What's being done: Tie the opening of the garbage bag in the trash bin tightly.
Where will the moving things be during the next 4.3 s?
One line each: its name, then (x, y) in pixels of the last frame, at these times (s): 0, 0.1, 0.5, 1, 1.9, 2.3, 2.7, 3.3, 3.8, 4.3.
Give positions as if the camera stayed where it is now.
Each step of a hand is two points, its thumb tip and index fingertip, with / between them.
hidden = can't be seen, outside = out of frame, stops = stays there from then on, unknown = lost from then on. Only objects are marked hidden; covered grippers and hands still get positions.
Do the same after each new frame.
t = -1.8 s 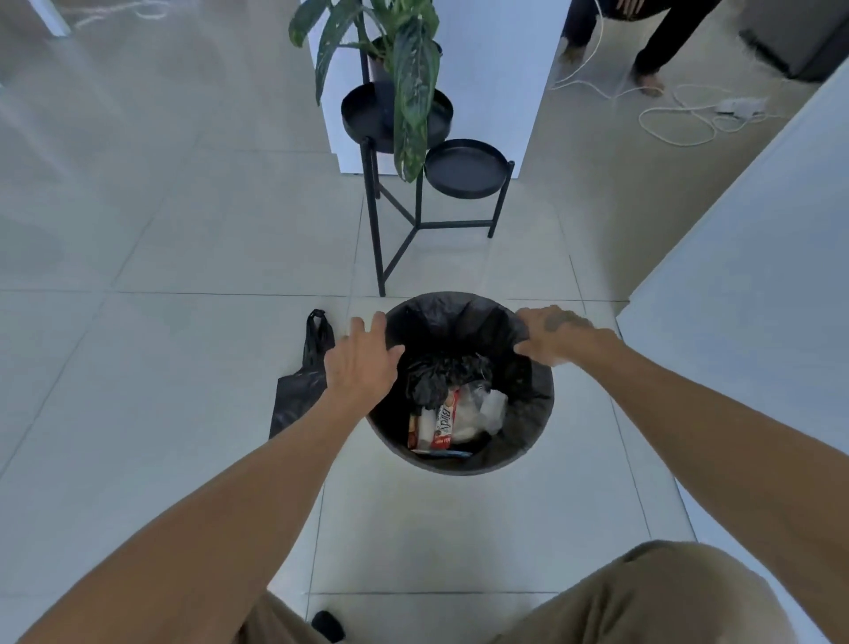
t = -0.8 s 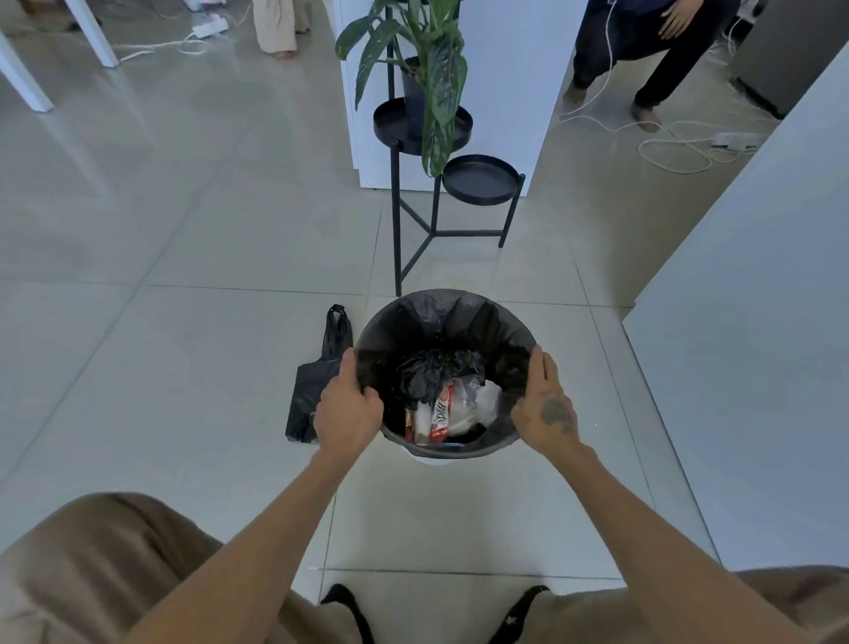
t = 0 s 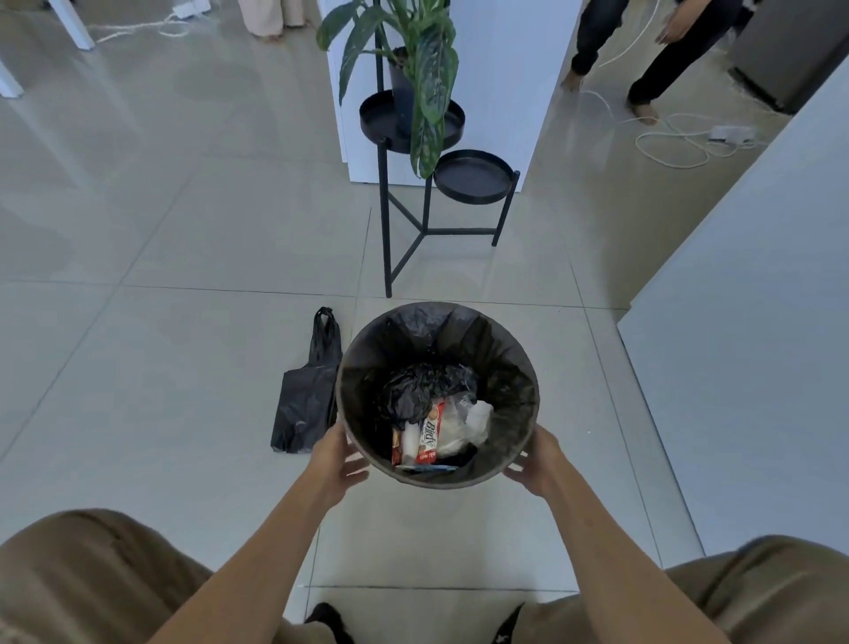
black garbage bag filled with trash: (438, 394) (438, 395) (437, 393) (439, 398) (424, 415) (430, 416) (430, 429) (437, 438) stops
left hand: (353, 414)/(370, 431) (358, 431)/(369, 433) (344, 431)/(351, 426) (328, 392)/(330, 389) (335, 369)/(328, 365) (329, 320)/(335, 330) (342, 304)/(350, 311) (445, 306)/(460, 248) (435, 308)/(446, 315) (456, 339)/(453, 325)
right hand: (512, 423)/(496, 428) (511, 434)/(499, 433) (536, 403)/(540, 412) (538, 372)/(536, 378) (528, 345)/(518, 320) (535, 318)/(521, 323) (544, 316)/(538, 316) (487, 316)/(505, 263) (492, 336)/(489, 312) (500, 327)/(503, 318)

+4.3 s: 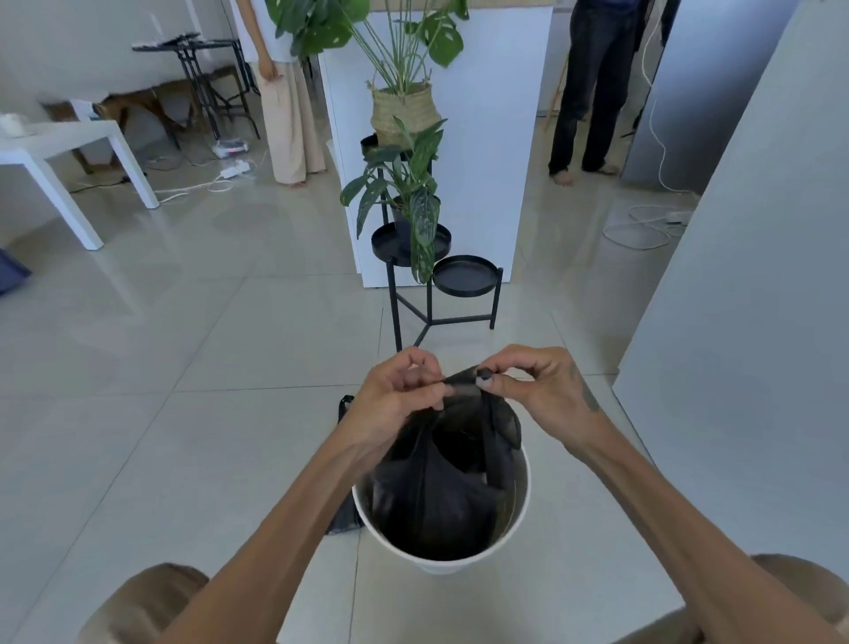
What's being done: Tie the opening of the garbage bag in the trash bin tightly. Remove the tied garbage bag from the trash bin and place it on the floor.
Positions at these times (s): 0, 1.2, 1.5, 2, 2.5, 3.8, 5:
black garbage bag filled with trash: (440, 475) (450, 494) (442, 487) (454, 452) (453, 451) (583, 537) (555, 543)
empty black garbage bag: (345, 511) (345, 511) (345, 511) (345, 511) (345, 511) (345, 511) (327, 444)
left hand: (449, 393)/(445, 383) (454, 447)/(450, 444) (414, 444)/(414, 453) (382, 357)/(380, 367) (314, 393)/(301, 397) (554, 485)/(556, 491) (319, 493)/(323, 500)
right hand: (475, 380)/(476, 374) (461, 430)/(467, 449) (501, 427)/(498, 430) (519, 332)/(520, 349) (570, 376)/(579, 384) (655, 462)/(672, 472) (479, 420)/(473, 413)

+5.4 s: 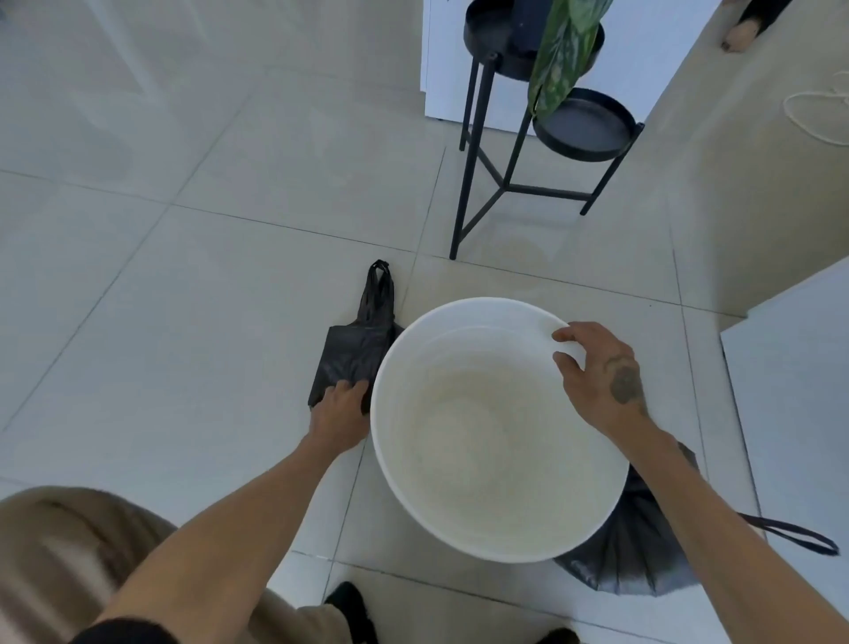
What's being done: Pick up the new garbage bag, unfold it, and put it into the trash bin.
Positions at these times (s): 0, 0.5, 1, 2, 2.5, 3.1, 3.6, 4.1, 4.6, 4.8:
empty black garbage bag: (353, 352) (351, 374) (326, 234) (527, 366) (542, 359) (494, 380) (484, 421) (493, 452) (524, 465) (484, 380)
left hand: (362, 413)/(359, 403) (347, 424)/(349, 413) (269, 330)/(287, 313) (524, 436)/(457, 435) (503, 389)/(530, 201) (428, 431)/(423, 402) (549, 542)/(528, 457) (451, 282)/(450, 293) (511, 371)/(505, 353) (443, 292)/(438, 288)
right hand: (562, 354)/(558, 341) (561, 370)/(561, 347) (542, 387)/(546, 367) (583, 376)/(585, 336) (589, 370)/(580, 316) (617, 293)/(732, 230) (504, 404)/(522, 395) (571, 409)/(531, 400) (588, 354)/(554, 355) (661, 355)/(629, 337)

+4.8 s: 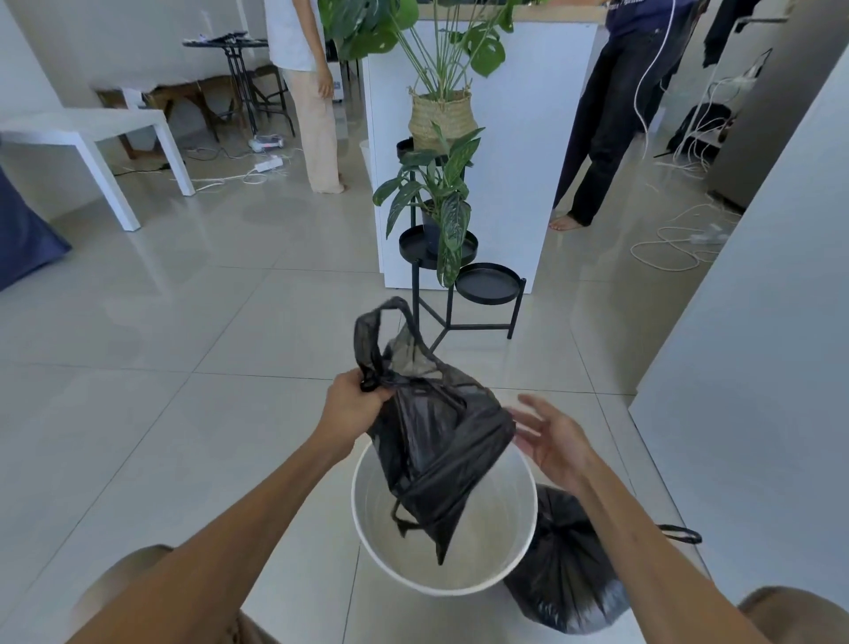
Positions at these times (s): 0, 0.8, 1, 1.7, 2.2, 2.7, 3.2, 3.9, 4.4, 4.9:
empty black garbage bag: (431, 438) (414, 441) (426, 443) (431, 467) (461, 469) (453, 478) (448, 462) (443, 499) (451, 483) (441, 477)
left hand: (397, 383)/(394, 382) (403, 414)/(396, 394) (388, 431)/(368, 396) (427, 459)/(414, 446) (423, 413)/(419, 436) (423, 447)/(439, 445) (355, 475)/(366, 411) (475, 432)/(481, 429) (421, 417)/(412, 412) (415, 421)/(403, 420)
right hand: (529, 405)/(514, 400) (430, 479)/(435, 464) (472, 467)/(480, 459) (462, 419)/(471, 432) (467, 444)/(472, 428) (484, 446)/(472, 446) (540, 478)/(531, 437) (523, 464)/(493, 420) (547, 462)/(533, 467) (531, 387)/(533, 382)

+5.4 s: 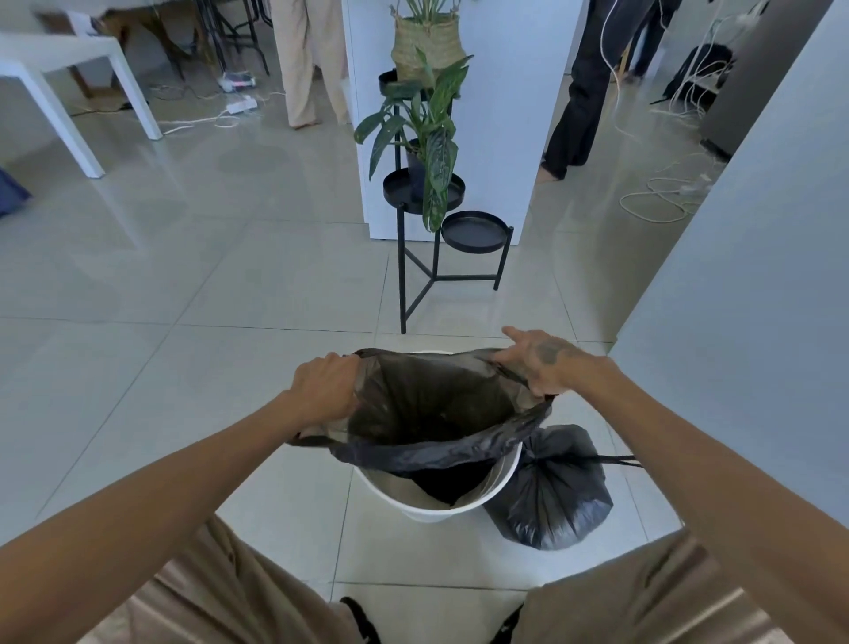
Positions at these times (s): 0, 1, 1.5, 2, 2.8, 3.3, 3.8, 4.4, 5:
empty black garbage bag: (431, 414) (431, 426) (432, 425) (436, 430) (430, 392) (433, 406) (431, 417) (430, 423) (429, 427)
left hand: (355, 393)/(349, 371) (350, 429)/(362, 374) (349, 424)/(377, 360) (407, 414)/(405, 396) (407, 350)/(396, 331) (369, 379)/(363, 364) (366, 451)/(360, 447) (377, 490)/(347, 480) (381, 466)/(363, 499)
right hand: (533, 383)/(490, 350) (482, 456)/(497, 456) (469, 421)/(470, 378) (461, 403)/(450, 365) (459, 365)/(474, 343) (488, 402)/(498, 368) (498, 467)/(488, 458) (491, 486)/(512, 481) (480, 478)/(510, 522)

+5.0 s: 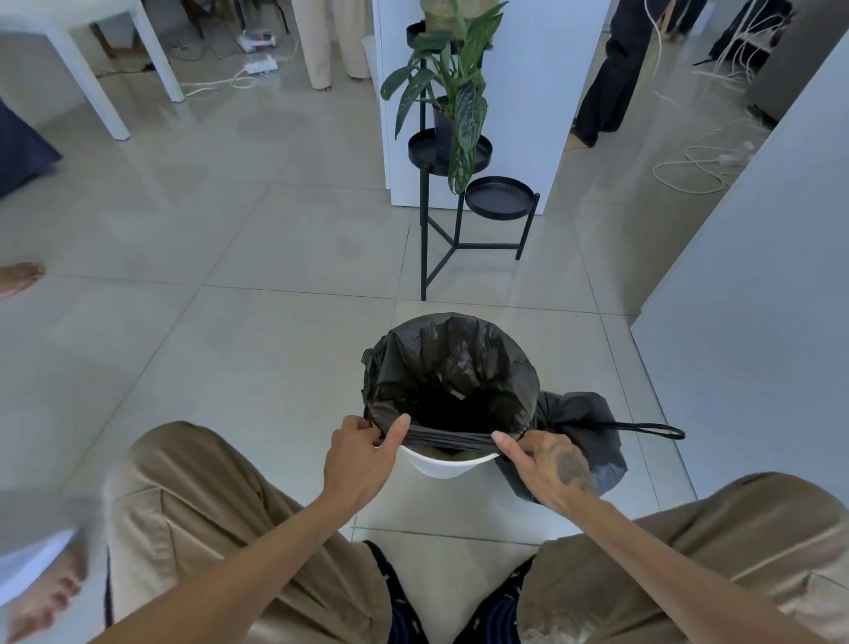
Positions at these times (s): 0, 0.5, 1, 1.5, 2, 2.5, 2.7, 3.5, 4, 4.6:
white plastic trash bin: (450, 397) (450, 397) (450, 397) (448, 395) (446, 392) (444, 394) (443, 389) (454, 382) (454, 377) (455, 375)
left hand: (405, 417)/(385, 449) (418, 440)/(393, 433) (400, 431)/(376, 482) (358, 359)/(356, 371) (360, 342)/(389, 360) (321, 375)/(336, 378) (350, 369)/(388, 375) (357, 358)/(375, 362) (344, 367)/(367, 368) (394, 327)/(408, 330)
right hand: (499, 432)/(527, 476) (486, 486)/(502, 454) (472, 463)/(494, 467) (543, 372)/(533, 381) (521, 360)/(538, 351) (528, 340)/(534, 338) (519, 344)/(515, 347) (518, 344)/(528, 343) (516, 358)/(541, 354) (475, 327)/(470, 333)

